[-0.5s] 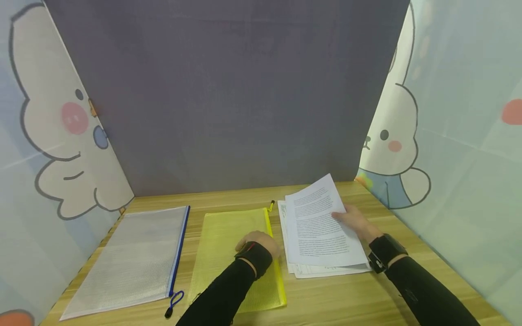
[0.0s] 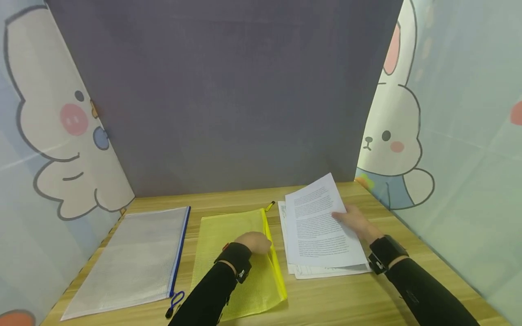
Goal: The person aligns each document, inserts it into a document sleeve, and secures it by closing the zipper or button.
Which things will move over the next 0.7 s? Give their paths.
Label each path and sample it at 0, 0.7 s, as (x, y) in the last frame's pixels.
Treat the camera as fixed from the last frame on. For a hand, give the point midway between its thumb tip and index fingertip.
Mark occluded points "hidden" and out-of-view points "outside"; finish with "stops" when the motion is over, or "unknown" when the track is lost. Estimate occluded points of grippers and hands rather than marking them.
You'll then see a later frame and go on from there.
white printed text sheet: (321, 225) (316, 203)
right hand: (336, 215) (336, 197)

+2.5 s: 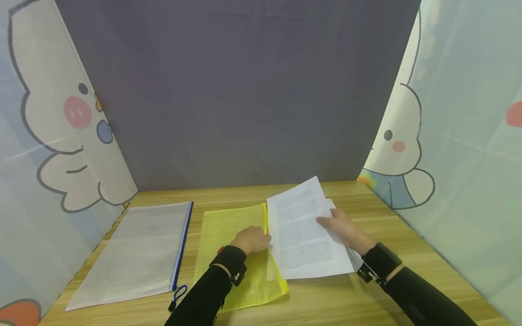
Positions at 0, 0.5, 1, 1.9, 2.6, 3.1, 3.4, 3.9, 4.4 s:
white printed text sheet: (303, 231) (304, 238) (299, 238) (288, 242) (282, 243) stops
right hand: (318, 220) (319, 224) (313, 227) (302, 230) (297, 230) (297, 232) (304, 235) stops

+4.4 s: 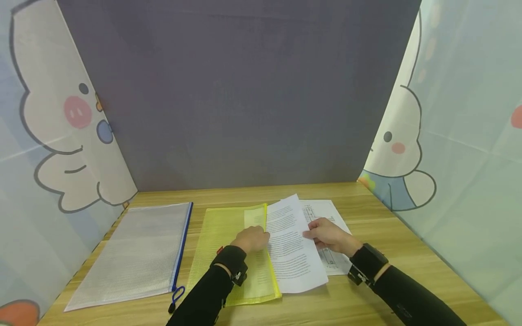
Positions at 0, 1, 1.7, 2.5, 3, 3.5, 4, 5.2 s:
white printed text sheet: (281, 244) (273, 245) (266, 246) (263, 248) (262, 248) (259, 247) (255, 248) (247, 249)
right hand: (305, 238) (296, 240) (290, 241) (290, 242) (293, 244) (289, 245) (285, 246) (276, 247)

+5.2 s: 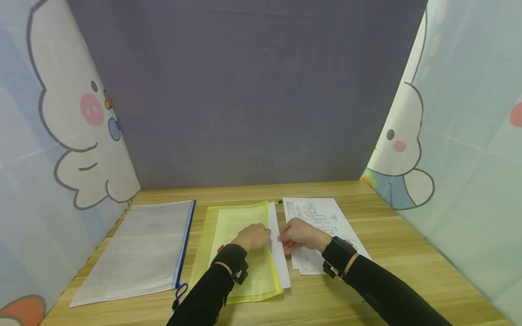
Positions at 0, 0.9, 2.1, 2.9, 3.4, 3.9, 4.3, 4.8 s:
white printed text sheet: (249, 246) (245, 246) (239, 247) stops
right hand: (277, 245) (274, 247) (267, 247) (269, 248) (272, 251) (276, 240) (278, 218) (270, 207)

